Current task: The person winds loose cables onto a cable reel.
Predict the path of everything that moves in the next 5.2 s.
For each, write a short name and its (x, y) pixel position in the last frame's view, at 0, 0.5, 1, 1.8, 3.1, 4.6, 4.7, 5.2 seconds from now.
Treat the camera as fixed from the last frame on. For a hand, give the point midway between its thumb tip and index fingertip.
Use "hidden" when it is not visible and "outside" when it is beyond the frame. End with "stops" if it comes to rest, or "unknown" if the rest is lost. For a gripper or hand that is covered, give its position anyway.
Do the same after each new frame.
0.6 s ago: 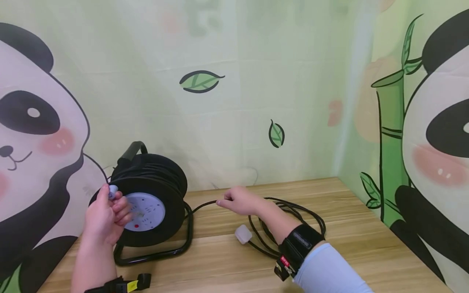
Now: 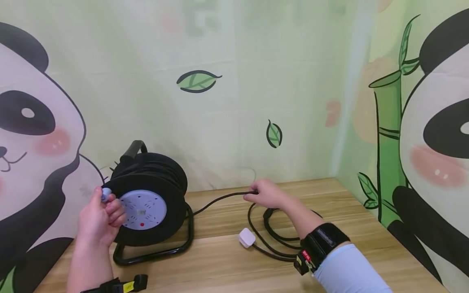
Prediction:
black power cable with white plug: (270, 223) (281, 216) (302, 213) (309, 213) (307, 214) (303, 217) (302, 217) (304, 213)
left hand: (115, 187) (111, 189) (110, 190) (110, 191) (120, 188) (154, 186) (156, 186) (170, 187)
right hand: (248, 194) (266, 193) (292, 185) (293, 182) (286, 184) (265, 189) (263, 190) (251, 196)

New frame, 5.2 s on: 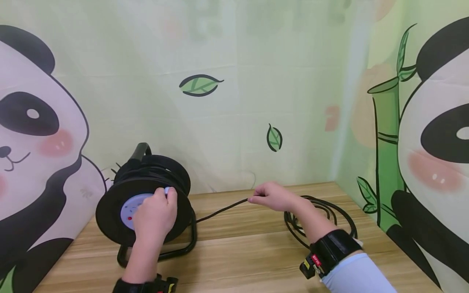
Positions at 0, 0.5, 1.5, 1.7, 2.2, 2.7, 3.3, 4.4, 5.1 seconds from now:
black power cable with white plug: (304, 216) (306, 216) (300, 222) (299, 222) (297, 224) stops
left hand: (171, 189) (180, 199) (186, 216) (186, 218) (183, 221) stops
right hand: (251, 198) (240, 203) (209, 214) (207, 216) (203, 221) (200, 219) (201, 210) (215, 222) (221, 219)

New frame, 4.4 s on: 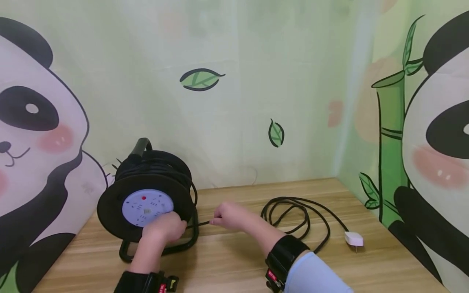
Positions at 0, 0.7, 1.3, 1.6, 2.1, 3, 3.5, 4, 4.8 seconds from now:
black power cable with white plug: (295, 218) (296, 217) (292, 218) (281, 220) (291, 221) (303, 217) (308, 215) (305, 215) (295, 216)
left hand: (183, 222) (184, 220) (183, 222) (182, 222) (182, 225) (181, 225) (181, 226) (176, 230) (157, 236)
right hand: (216, 218) (222, 215) (231, 202) (244, 195) (272, 186) (304, 170) (302, 170) (295, 176) (275, 179)

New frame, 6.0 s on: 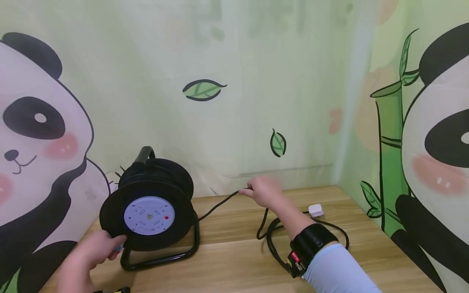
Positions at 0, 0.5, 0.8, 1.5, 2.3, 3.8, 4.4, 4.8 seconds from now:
black power cable with white plug: (278, 226) (267, 229) (263, 227) (262, 229) (267, 232) (276, 228) (277, 228) (284, 222)
left hand: (127, 238) (119, 226) (118, 215) (121, 197) (119, 199) (117, 202) stops
right hand: (243, 190) (226, 193) (217, 198) (213, 207) (254, 203) (259, 194) (257, 192) (266, 196)

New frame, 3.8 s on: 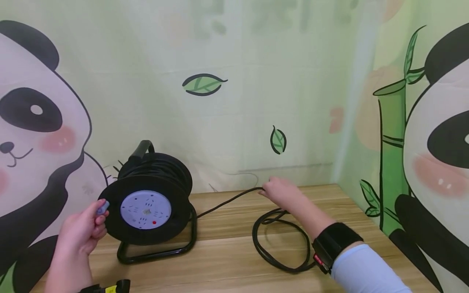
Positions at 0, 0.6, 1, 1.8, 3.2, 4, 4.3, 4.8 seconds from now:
black power cable with white plug: (275, 225) (275, 225) (282, 220) (286, 209) (295, 212) (291, 213) (288, 214) (282, 215)
left hand: (114, 197) (114, 198) (114, 198) (114, 199) (115, 198) (119, 192) (123, 191) (134, 190)
right hand: (258, 191) (257, 190) (265, 193) (284, 188) (312, 175) (303, 178) (297, 178) (287, 179)

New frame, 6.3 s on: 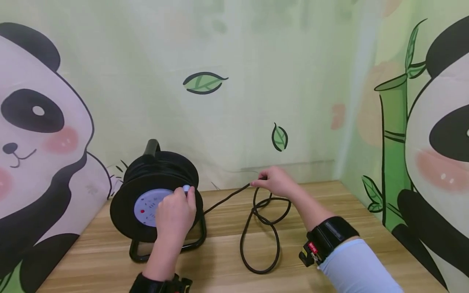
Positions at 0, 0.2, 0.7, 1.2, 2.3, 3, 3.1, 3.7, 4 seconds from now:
black power cable with white plug: (264, 220) (261, 220) (257, 224) (253, 224) (276, 208) (288, 209) (290, 208) (302, 210) (303, 209)
left hand: (190, 192) (194, 197) (198, 210) (195, 219) (193, 221) (191, 224) stops
right hand: (252, 183) (245, 184) (229, 190) (217, 190) (251, 186) (266, 189) (269, 188) (286, 180) (291, 177)

